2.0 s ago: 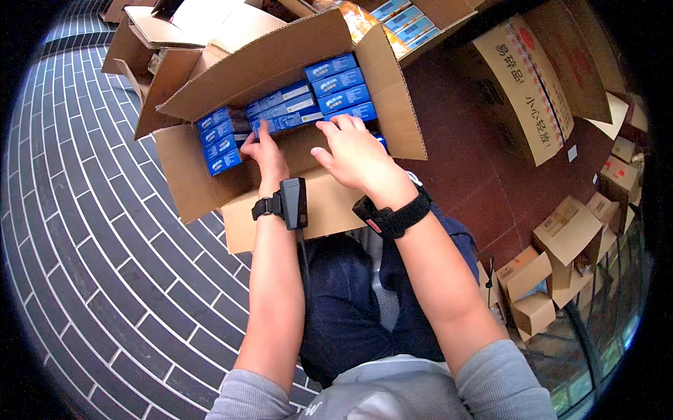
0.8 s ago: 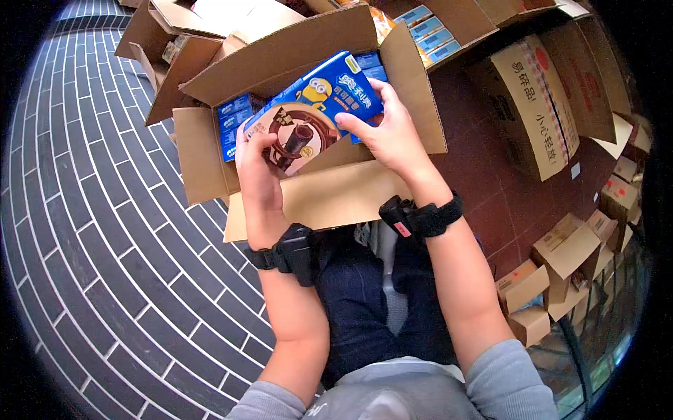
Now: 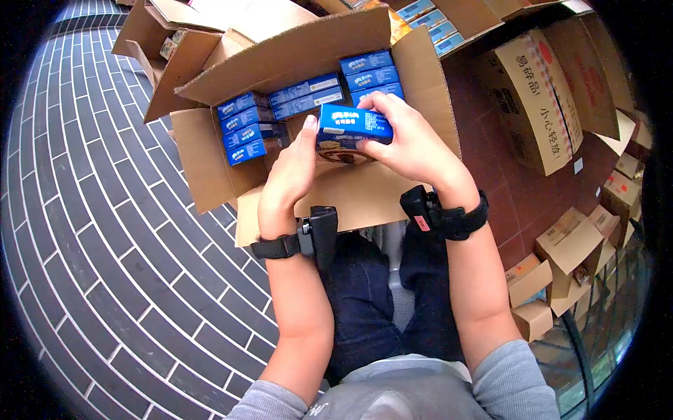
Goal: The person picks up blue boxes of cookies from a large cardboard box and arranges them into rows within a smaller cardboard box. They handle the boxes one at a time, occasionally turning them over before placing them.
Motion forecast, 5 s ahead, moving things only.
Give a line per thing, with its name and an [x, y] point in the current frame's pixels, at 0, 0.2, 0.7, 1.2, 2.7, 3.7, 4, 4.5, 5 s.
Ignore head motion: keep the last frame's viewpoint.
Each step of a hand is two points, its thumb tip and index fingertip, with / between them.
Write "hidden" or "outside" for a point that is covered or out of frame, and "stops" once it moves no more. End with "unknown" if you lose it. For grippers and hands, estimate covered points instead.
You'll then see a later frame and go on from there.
blue cookie box: [352, 128] [352, 141] [385, 154] [380, 155] hidden hidden hidden [372, 161] [372, 161]
blue cookie box: [307, 102] [307, 102] [307, 102] [307, 102] [329, 125] [326, 141] [345, 160] [294, 176] [297, 175]
left hand: [304, 115]/[317, 129] [298, 112]/[315, 133] [365, 134]/[360, 144] [376, 140]/[369, 139] [319, 149]/[302, 129] [300, 155]/[296, 137] [313, 168]/[313, 156] [312, 156]/[313, 147] [311, 152]/[312, 140]
right hand: [365, 137]/[364, 107] [365, 152]/[356, 125] [400, 156]/[393, 138] [384, 154]/[390, 150] [347, 129]/[352, 82] [336, 150]/[332, 126] [341, 165]/[341, 146] [335, 139]/[330, 124] [326, 98]/[309, 77]

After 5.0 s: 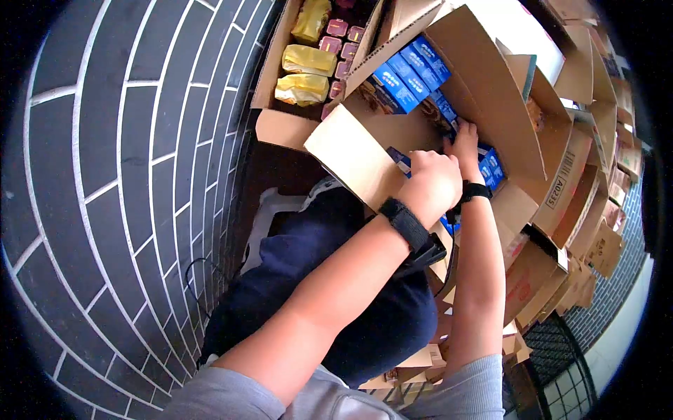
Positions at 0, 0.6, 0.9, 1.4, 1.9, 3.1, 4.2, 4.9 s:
blue cookie box: [403, 163] [403, 164] [400, 161] [402, 164] [441, 196] stops
blue cookie box: [443, 112] [423, 125] [415, 129] [419, 128] [489, 189] [506, 165] [441, 177] [454, 174]
blue cookie box: [394, 89] [394, 89] [394, 89] [394, 89] [394, 89] [394, 89] [390, 84] [389, 111]
left hand: [447, 178]/[443, 165] [452, 180]/[446, 166] [443, 182]/[437, 173] [451, 165]/[443, 151] [458, 168]/[473, 157] [466, 173]/[491, 162] [427, 119]/[422, 85] [386, 112]/[390, 96]
right hand: [446, 136]/[458, 115] [424, 149]/[444, 118] [423, 150]/[438, 118] [439, 138]/[442, 134] [479, 187]/[501, 180] [482, 174]/[493, 165] [435, 183]/[447, 165] [444, 175]/[457, 161]

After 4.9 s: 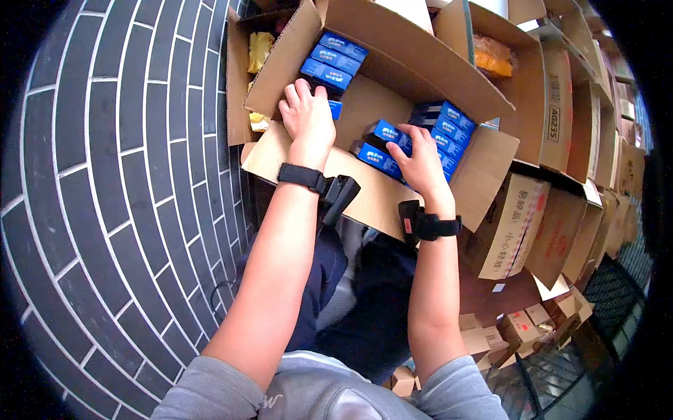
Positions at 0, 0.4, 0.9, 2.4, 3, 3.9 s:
blue cookie box: [326, 107] [368, 98] [409, 125] [420, 106] stops
blue cookie box: [325, 73] [325, 73] [325, 73] [331, 91] [382, 89] [394, 111]
left hand: [318, 109]/[316, 94] [378, 109]/[361, 88] [392, 124]/[402, 105] [346, 115]/[348, 87] [394, 95]/[371, 82] [393, 90]/[374, 87]
right hand: [391, 143]/[402, 124] [392, 143]/[405, 126] [411, 136]/[423, 106] [399, 141]/[410, 123] [404, 136]/[414, 122] [393, 131]/[412, 107]

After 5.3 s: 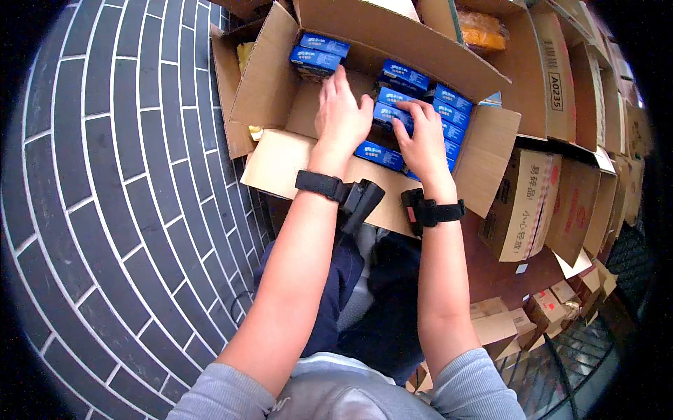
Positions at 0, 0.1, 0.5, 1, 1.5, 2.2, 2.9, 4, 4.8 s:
blue cookie box: [393, 114] [394, 109] [397, 106] [398, 105] [397, 106] [421, 114] stops
blue cookie box: [314, 59] [319, 61] [312, 83] [315, 94] [334, 93] [397, 100] [419, 110] [410, 134] [414, 142]
blue cookie box: [324, 45] [324, 45] [324, 45] [324, 45] [324, 45] [324, 45] [324, 45] [324, 45] [319, 61]
left hand: [365, 94]/[340, 63] [352, 93]/[329, 59] [339, 105]/[326, 68] [317, 118]/[313, 79] [336, 99]/[331, 77] [380, 113]/[386, 86] [400, 83]/[382, 76] [398, 127]/[377, 108] [353, 88]/[343, 52]
right hand: [397, 119]/[402, 103] [395, 118]/[400, 102] [393, 120]/[398, 104] [396, 120]/[399, 107] [395, 120]/[399, 103] [415, 128]/[431, 90] [435, 127]/[452, 109] [405, 153]/[414, 134] [403, 148]/[414, 133]

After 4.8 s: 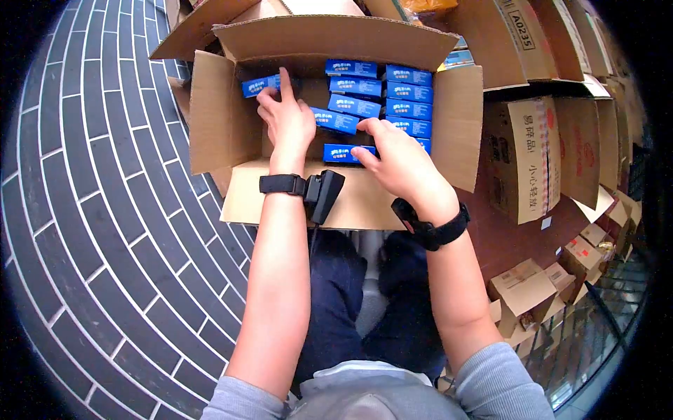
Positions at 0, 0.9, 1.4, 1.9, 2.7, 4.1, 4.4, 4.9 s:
blue cookie box: [264, 85] [291, 121] [317, 122] [331, 117] [347, 96] [345, 120] [334, 120] [348, 121]
left hand: [301, 101]/[279, 70] [322, 138]/[323, 106] [352, 141]/[360, 101] [364, 135]/[359, 93] [381, 114]/[375, 77] [339, 113]/[335, 100] [331, 119]/[312, 117] [341, 116]/[338, 106]
right hand: [358, 147]/[367, 127] [349, 142]/[352, 95] [360, 130]/[360, 100] [367, 137]/[373, 116] [386, 114]/[390, 87] [367, 151]/[380, 128] [364, 163]/[378, 142] [362, 160]/[376, 136]

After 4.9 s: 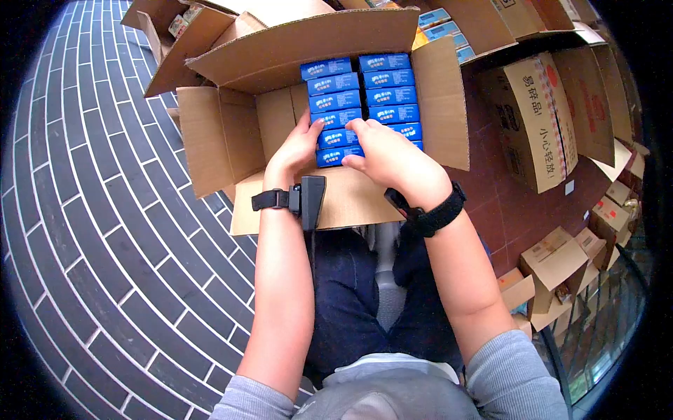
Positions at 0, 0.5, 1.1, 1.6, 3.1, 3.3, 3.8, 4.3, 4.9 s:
open cardboard carton: [322, 122] [322, 122] [322, 122] [322, 122] [322, 122] [322, 122] [315, 124] [319, 143] [316, 143]
left hand: [324, 116]/[322, 107] [320, 119]/[309, 105] [320, 85]/[288, 79] [306, 68]/[306, 71] [284, 66]/[275, 71] [225, 86]/[201, 83] [196, 140]/[183, 133] [225, 210]/[220, 201] [234, 217]/[228, 209]
right hand: [347, 157]/[357, 131] [342, 154]/[351, 128] [345, 154]/[353, 126] [365, 145]/[370, 123] [424, 73]/[431, 48] [449, 70]/[474, 40] [427, 88]/[441, 57] [433, 146]/[438, 133] [344, 188]/[370, 163]

